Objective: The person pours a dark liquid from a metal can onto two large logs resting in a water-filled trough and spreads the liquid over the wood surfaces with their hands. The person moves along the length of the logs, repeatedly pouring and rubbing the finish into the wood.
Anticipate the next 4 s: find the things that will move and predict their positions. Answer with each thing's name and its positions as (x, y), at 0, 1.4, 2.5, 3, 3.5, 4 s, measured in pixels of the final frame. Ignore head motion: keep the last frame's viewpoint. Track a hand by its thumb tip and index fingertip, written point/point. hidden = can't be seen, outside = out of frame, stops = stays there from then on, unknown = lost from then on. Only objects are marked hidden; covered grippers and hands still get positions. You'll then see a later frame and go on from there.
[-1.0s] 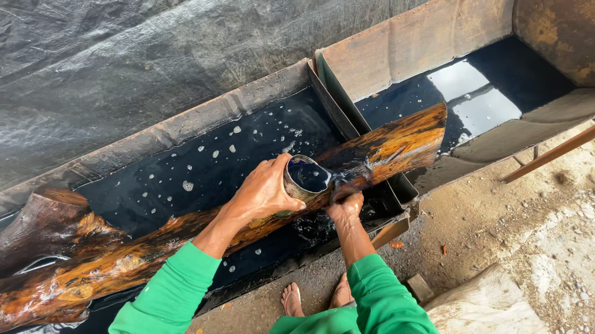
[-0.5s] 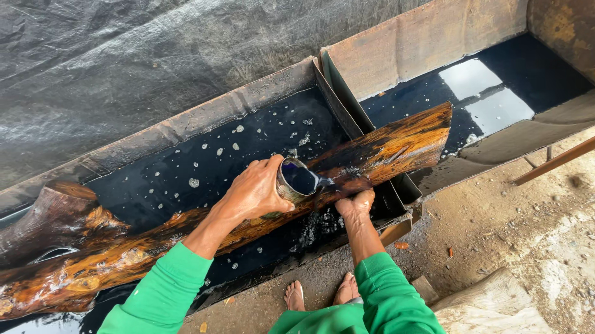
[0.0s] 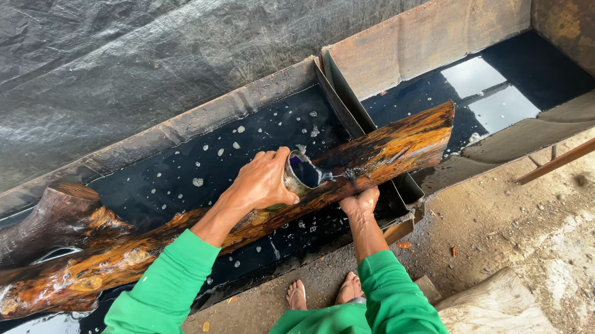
small metal can: (301, 174) (331, 175) (213, 179) (238, 190) (243, 185) (224, 173)
left hand: (295, 203)/(284, 161) (313, 199)/(321, 151) (210, 200)/(201, 169) (233, 207)/(232, 180) (242, 201)/(237, 174) (228, 196)/(210, 155)
right hand: (371, 174)/(358, 162) (376, 173)/(362, 162) (365, 195)/(342, 186) (371, 207)/(351, 200) (369, 208)/(348, 199) (357, 208)/(344, 196)

